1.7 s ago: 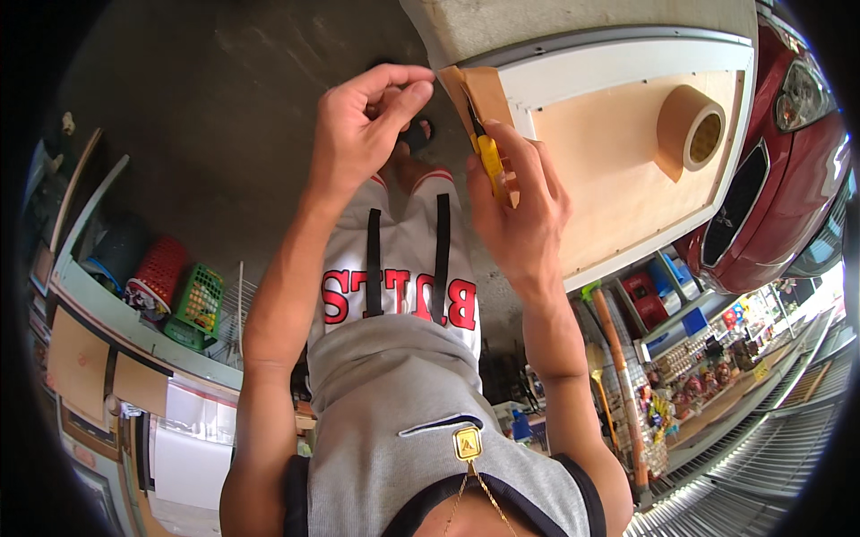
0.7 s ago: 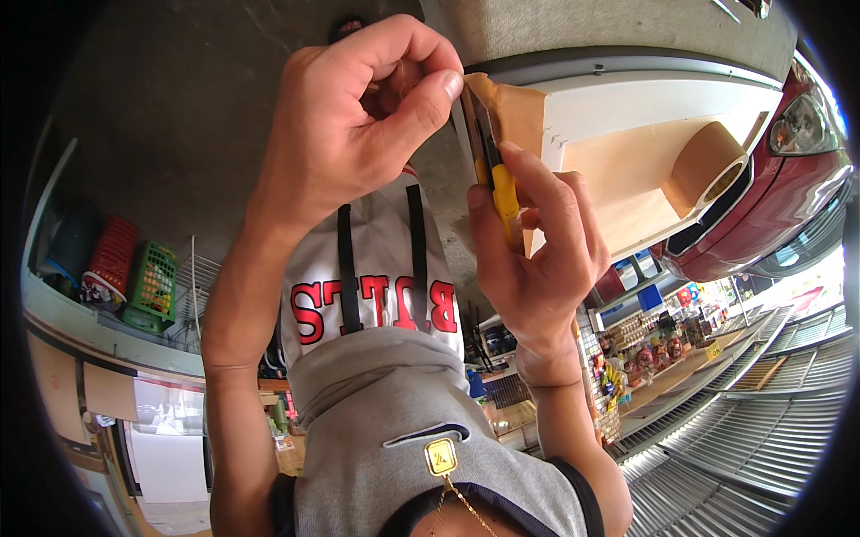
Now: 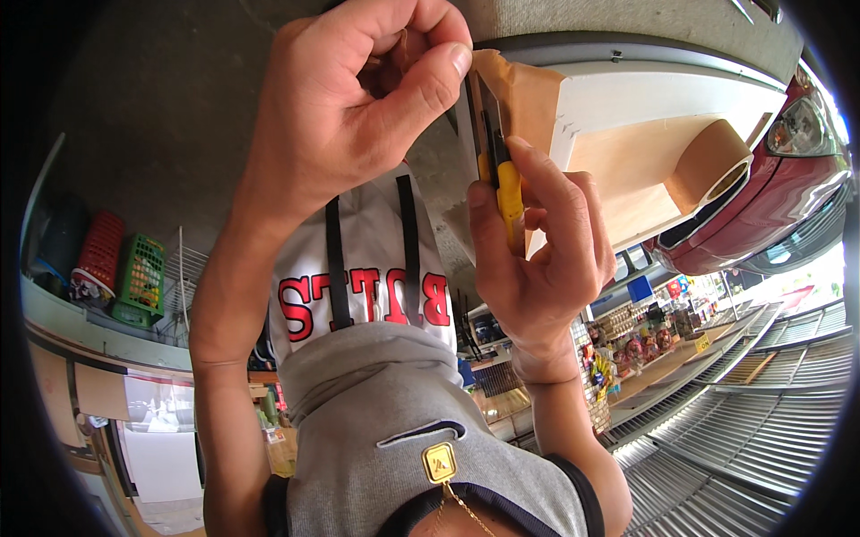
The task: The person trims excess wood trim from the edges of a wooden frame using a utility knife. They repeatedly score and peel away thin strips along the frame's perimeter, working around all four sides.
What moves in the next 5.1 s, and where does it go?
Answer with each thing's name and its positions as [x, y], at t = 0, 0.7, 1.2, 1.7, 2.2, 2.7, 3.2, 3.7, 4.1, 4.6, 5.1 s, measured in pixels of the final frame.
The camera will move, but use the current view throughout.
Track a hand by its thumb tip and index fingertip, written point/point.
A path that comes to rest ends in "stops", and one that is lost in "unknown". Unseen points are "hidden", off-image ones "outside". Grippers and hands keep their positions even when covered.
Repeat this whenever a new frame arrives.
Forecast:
yellow utility knife: [505, 188] [507, 203] [508, 211] [508, 217] [506, 226] [504, 235] [501, 243] [492, 245] [489, 245] [476, 238] [493, 227]
thin brown trim offcuts: hidden hidden hidden hidden hidden [420, 121] [422, 123] [402, 113] [417, 126] [345, 9] outside
left hand: [445, 56]/[440, 55] [468, 53]/[453, 66] [458, 48]/[453, 52] [403, 77]/[428, 70] [455, 122]/[445, 123] [476, 122]/[453, 117] [479, 116]/[455, 118] [465, 109]/[445, 122] [392, 85]/[378, 106] [301, 20]/[303, 30] outside
right hand: [491, 199]/[516, 138] [488, 208]/[514, 161] [486, 211]/[515, 172] [489, 224]/[515, 179] [489, 232]/[512, 191] [482, 232]/[510, 201] [482, 243]/[504, 209] [475, 245]/[496, 212] [468, 240]/[497, 215] [458, 240]/[483, 213] [465, 225]/[509, 196]

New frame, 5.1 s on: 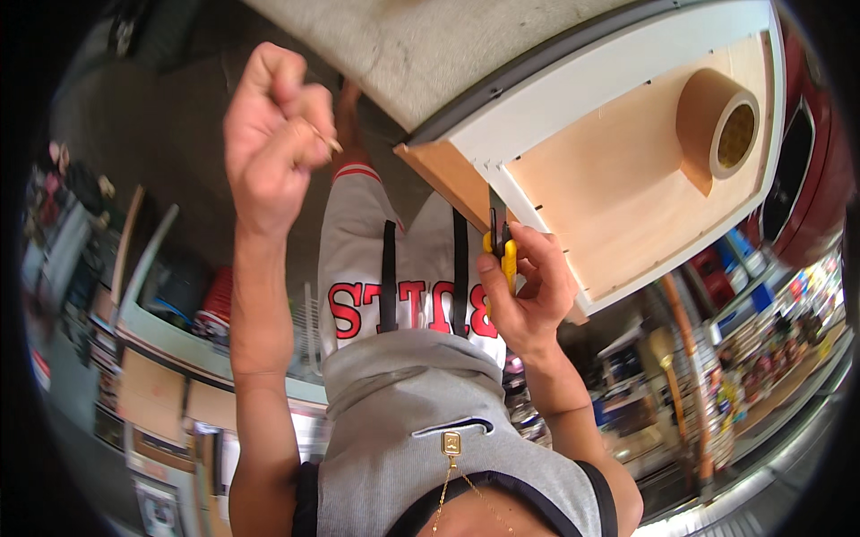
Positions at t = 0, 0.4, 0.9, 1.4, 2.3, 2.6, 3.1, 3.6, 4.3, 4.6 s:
yellow utility knife: [503, 251] [466, 233] [447, 237] [492, 184] [474, 210] [438, 225] [430, 218] [434, 219] [407, 219] [413, 223]
thin brown trim offcuts: [327, 140] [447, 133] [431, 126] [416, 120] [428, 133] [424, 128] [421, 127] [422, 129] [417, 123] [415, 118]
left hand: [306, 127]/[305, 131] [432, 117]/[437, 134] [437, 155]/[403, 137] [446, 145]/[434, 141] [456, 157]/[436, 146] [453, 154]/[436, 147] [450, 153]/[433, 145] [452, 156]/[435, 148] [449, 149]/[433, 144] [451, 149]/[439, 145]
right hand: [483, 254]/[506, 223] [442, 235]/[482, 216] [424, 230]/[470, 221] [455, 179]/[521, 167] [441, 201]/[502, 195] [416, 216]/[463, 204] [412, 215]/[457, 197] [418, 216]/[458, 197] [392, 214]/[429, 204] [394, 220]/[437, 204]

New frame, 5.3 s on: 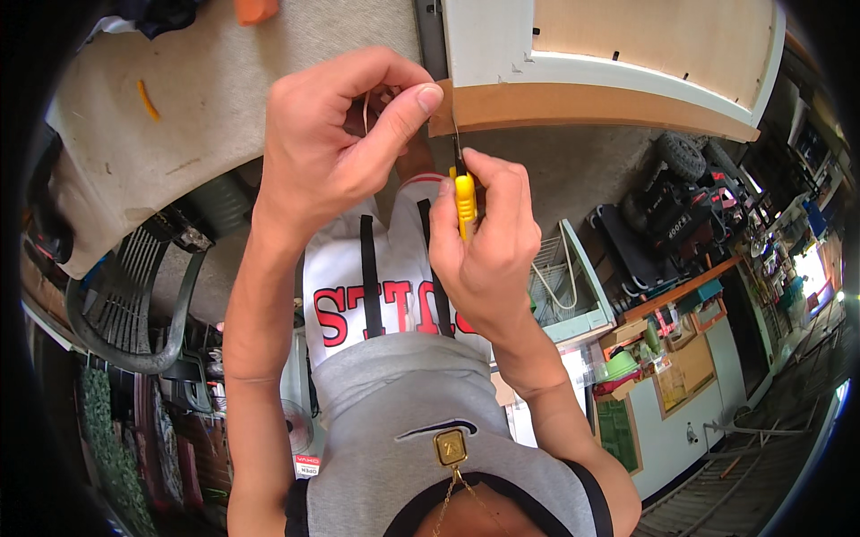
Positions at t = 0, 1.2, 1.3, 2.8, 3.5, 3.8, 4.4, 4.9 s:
yellow utility knife: [464, 191] [538, 192] [538, 191] [470, 181] [459, 166] [461, 165] [463, 170] [465, 182]
thin brown trim offcuts: [367, 111] [382, 168] [382, 168] [359, 99] [366, 91] [371, 90] [387, 80] [376, 88]
left hand: [426, 93]/[419, 100] [434, 124]/[413, 132] [436, 128]/[415, 136] [405, 79]/[395, 72] [416, 77]/[407, 79] [418, 77]/[410, 81] [418, 72]/[413, 75] [424, 76]/[415, 79]
right hand: [449, 196]/[469, 154] [500, 181]/[539, 157] [500, 181]/[539, 156] [441, 184]/[471, 145] [437, 177]/[462, 138] [437, 174]/[459, 139] [441, 163]/[463, 146] [441, 188]/[464, 160]

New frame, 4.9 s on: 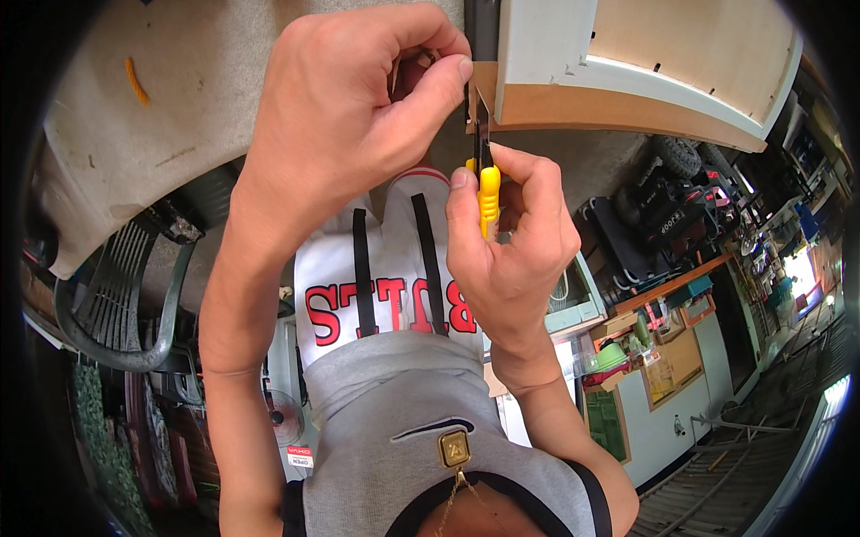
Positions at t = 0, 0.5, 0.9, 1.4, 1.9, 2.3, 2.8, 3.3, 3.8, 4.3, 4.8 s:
yellow utility knife: [486, 181] [485, 197] [486, 207] [481, 243] [499, 241] [525, 247] [627, 265] [722, 214] [740, 193] [744, 182] [744, 178]
thin brown trim offcuts: [398, 75] [400, 70] [403, 69] [406, 82] [433, 134] [533, 199] [651, 302] [797, 128] hidden hidden hidden
left hand: [454, 66]/[442, 68] [463, 65]/[449, 66] [466, 67]/[450, 65] [468, 73]/[444, 68] [418, 160]/[410, 156] [385, 229]/[373, 241] [671, 295]/[646, 281] [794, 135]/[787, 142] [793, 129]/[790, 143] [776, 146]/[771, 130] [769, 147]/[759, 130]
right hand: [459, 185]/[487, 158] [459, 196]/[489, 170] [463, 199]/[488, 178] [468, 240]/[483, 226] [485, 238]/[502, 225] [512, 243]/[528, 229] [618, 263]/[633, 255] [714, 205]/[727, 198] [731, 192]/[748, 180] [737, 181]/[749, 168] [737, 179]/[749, 163]

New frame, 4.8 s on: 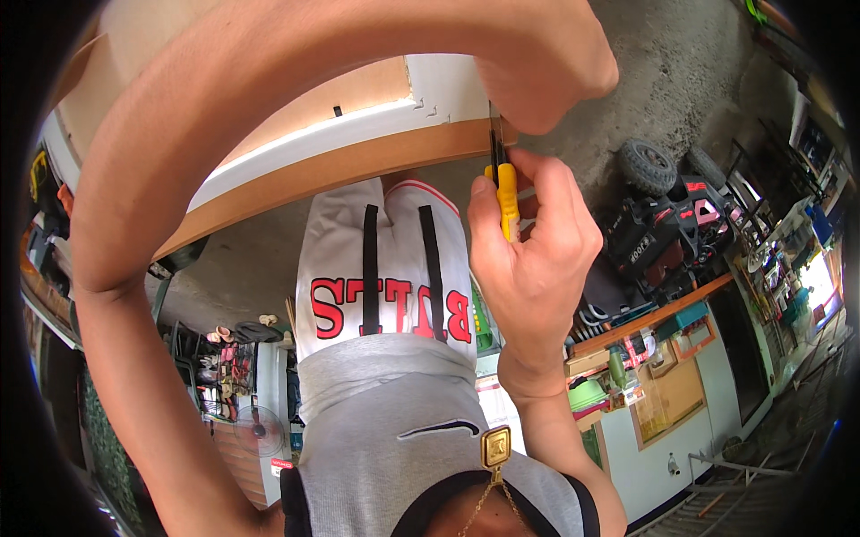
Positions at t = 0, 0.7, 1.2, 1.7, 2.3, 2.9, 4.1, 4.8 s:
yellow utility knife: [504, 184] [511, 184] [509, 194] [509, 211] [549, 197] [556, 132] [541, 125] [544, 132]
left hand: [514, 107]/[503, 88] [508, 105]/[505, 87] [514, 97]/[510, 81] [514, 109]/[500, 79] [527, 106]/[504, 74] [518, 19]/[522, 12] [466, 17]/[472, 3] [462, 8]/[475, 0]
right hand: [491, 190]/[509, 155] [499, 192]/[515, 168] [500, 197]/[516, 174] [498, 214]/[511, 186] [518, 189]/[554, 174] [497, 127]/[599, 87] [479, 115]/[577, 75] [484, 117]/[584, 84]

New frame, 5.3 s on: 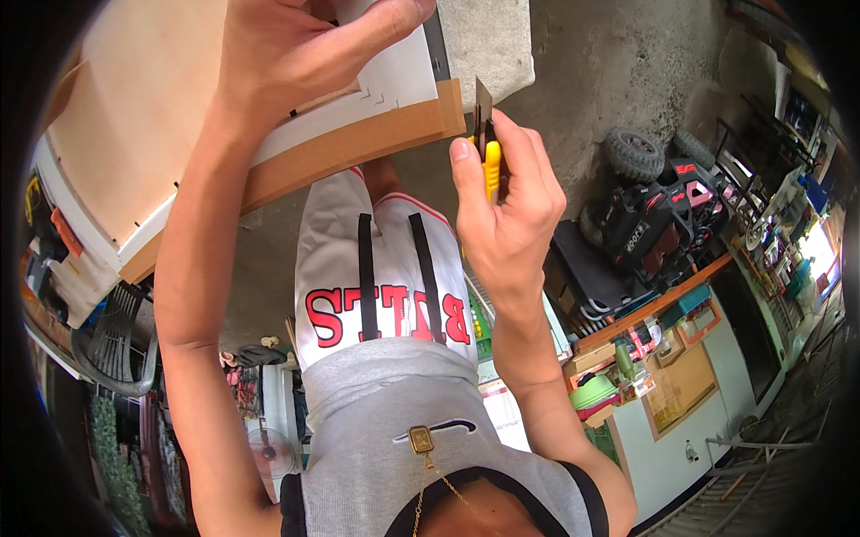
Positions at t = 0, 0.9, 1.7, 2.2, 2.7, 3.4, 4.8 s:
yellow utility knife: [488, 158] [472, 161] [472, 160] [472, 164] [475, 172] [477, 181] [480, 206]
right hand: [462, 149]/[485, 111] [456, 153]/[467, 104] [456, 153]/[466, 103] [458, 158]/[468, 109] [460, 166]/[467, 115] [461, 177]/[470, 129] [466, 204]/[473, 163]

